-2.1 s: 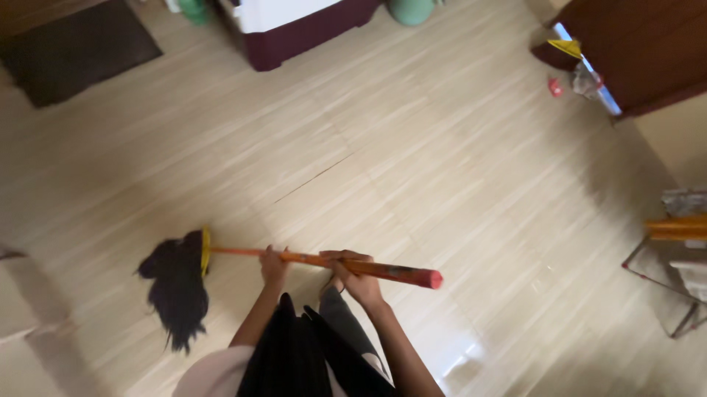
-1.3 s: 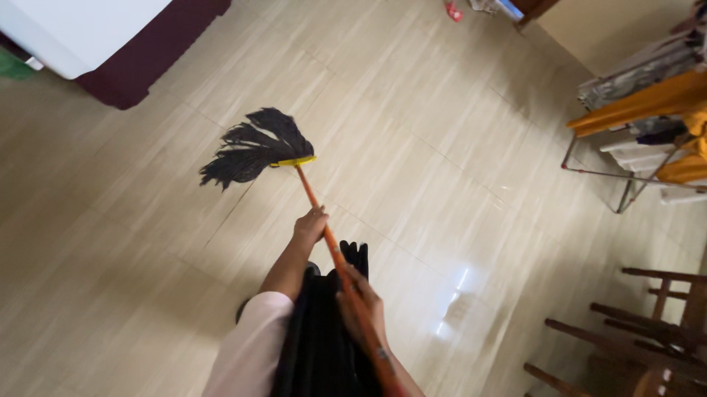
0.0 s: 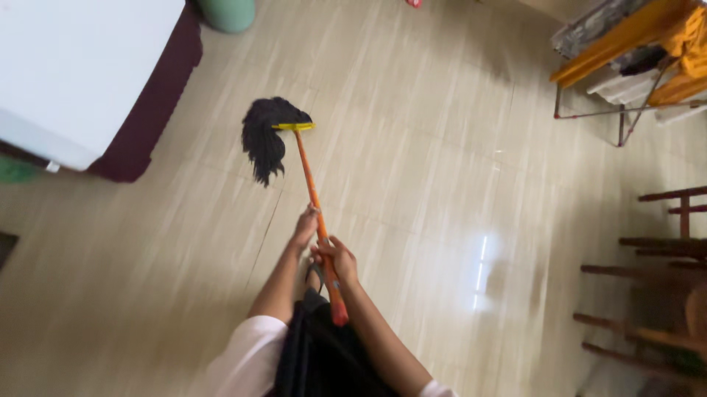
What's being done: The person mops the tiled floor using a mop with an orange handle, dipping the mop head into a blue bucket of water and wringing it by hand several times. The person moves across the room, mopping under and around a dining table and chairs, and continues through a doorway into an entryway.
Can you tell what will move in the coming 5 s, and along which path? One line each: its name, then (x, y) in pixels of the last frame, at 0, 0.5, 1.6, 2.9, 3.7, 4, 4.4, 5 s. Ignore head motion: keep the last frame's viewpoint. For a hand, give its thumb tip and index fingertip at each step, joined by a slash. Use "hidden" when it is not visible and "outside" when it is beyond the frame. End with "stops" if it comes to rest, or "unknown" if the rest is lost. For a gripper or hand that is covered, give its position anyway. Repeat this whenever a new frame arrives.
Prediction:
string mop with orange handle: (307, 172) (300, 159) (325, 257) (335, 269) (351, 238) (334, 249) (322, 214) (326, 160)
left hand: (317, 207)/(315, 198) (314, 202)/(296, 177) (327, 308)/(330, 297) (332, 310)/(334, 303) (358, 280)/(361, 275) (345, 309)/(347, 294) (328, 277)/(329, 273) (327, 228)/(331, 200)
right hand: (326, 245)/(330, 235) (299, 209)/(303, 198) (314, 345)/(310, 356) (317, 375)/(321, 354) (357, 339)/(354, 332) (327, 356)/(335, 339) (318, 326)/(312, 316) (328, 224)/(331, 214)

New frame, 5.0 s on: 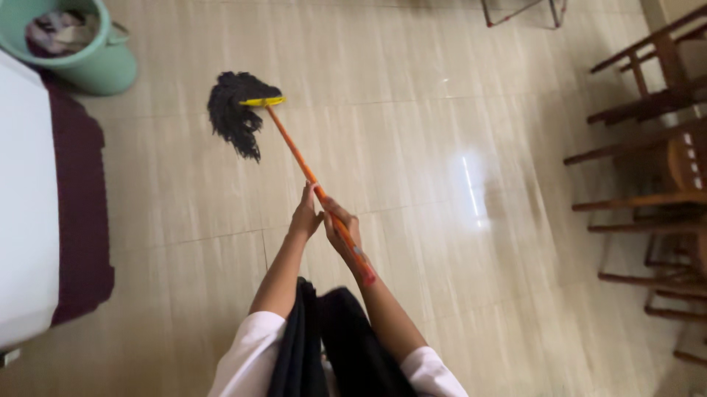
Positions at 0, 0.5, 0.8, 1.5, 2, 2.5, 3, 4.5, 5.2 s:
string mop with orange handle: (292, 146) (321, 235) (330, 248) (325, 119) (310, 165) (253, 334) (288, 254) (305, 313) (381, 188)
left hand: (325, 211)/(315, 182) (339, 288)/(332, 267) (339, 302)/(344, 294) (324, 210)/(310, 186) (325, 234)/(310, 195) (254, 390)/(252, 383) (276, 313)/(274, 285) (278, 368)/(291, 349) (306, 259)/(307, 223)
right hand: (327, 212)/(325, 201) (338, 337)/(339, 322) (334, 354)/(329, 345) (327, 185)/(326, 179) (306, 246)/(309, 240) outside (229, 389)/(235, 373) outside (344, 229)/(351, 219)

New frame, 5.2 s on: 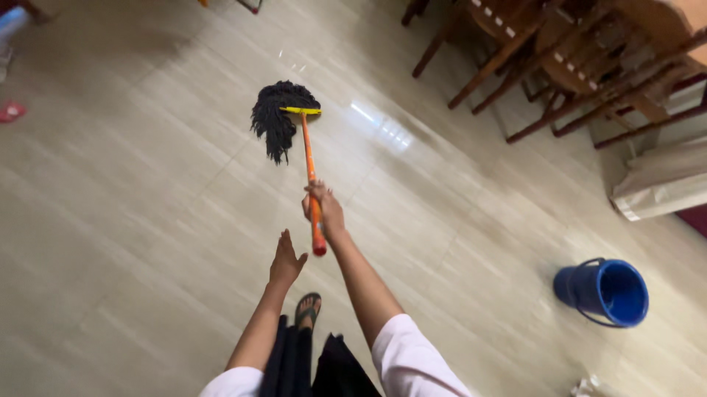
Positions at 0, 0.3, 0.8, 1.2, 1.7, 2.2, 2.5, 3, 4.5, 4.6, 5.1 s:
string mop with orange handle: (308, 152) (324, 141) (339, 230) (348, 260) (352, 188) (381, 124) (376, 169) (355, 262) (395, 195) (390, 210) (372, 275)
left hand: (306, 255)/(285, 229) (323, 223)/(305, 194) (354, 283)/(343, 263) (342, 311)/(346, 301) (335, 231)/(339, 231) (338, 205)/(331, 176) (356, 243)/(358, 206) (336, 321)/(345, 295) (376, 252)/(380, 222) (369, 265)/(375, 245) (339, 325)/(345, 318)
right hand: (308, 203)/(307, 192) (334, 191)/(330, 184) (343, 330)/(343, 319) (334, 377)/(337, 364) (339, 253)/(340, 245) (378, 169)/(380, 165) (379, 236)/(382, 230) (319, 363)/(328, 349) (375, 268)/(378, 257) (362, 299)/(364, 288) (309, 374)/(321, 356)

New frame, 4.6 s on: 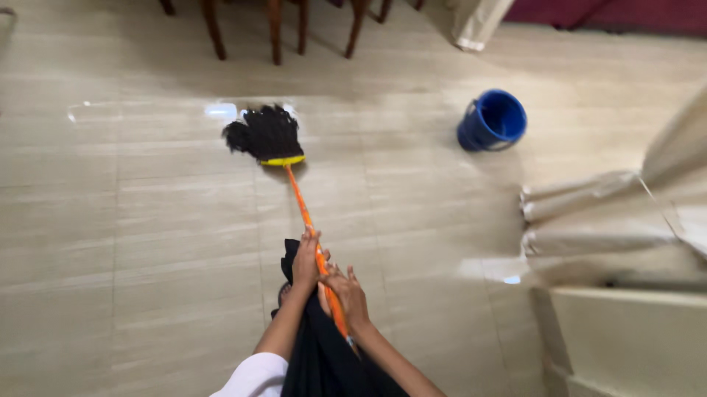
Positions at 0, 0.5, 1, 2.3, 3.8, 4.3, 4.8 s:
string mop with orange handle: (299, 198) (325, 262) (323, 172) (391, 266) (445, 170) (425, 221) (424, 282)
left hand: (323, 253)/(315, 233) (335, 318)/(336, 308) (312, 233)/(304, 209) (401, 315)/(395, 295) (419, 233)/(419, 202) (415, 269)/(416, 246) (404, 318)/(408, 306)
right hand: (329, 289)/(324, 279) (329, 382)/(328, 360) (313, 234)/(314, 224) (393, 354)/(392, 346) (435, 213)/(438, 206) (428, 278)/(434, 268) (415, 345)/(422, 337)

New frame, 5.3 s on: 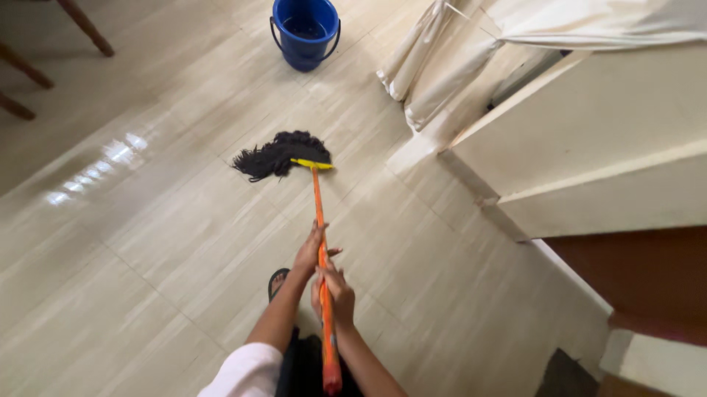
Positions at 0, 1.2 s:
left hand: (324, 234)/(326, 222) (343, 247)/(340, 231)
right hand: (320, 276)/(319, 266) (346, 280)/(344, 270)

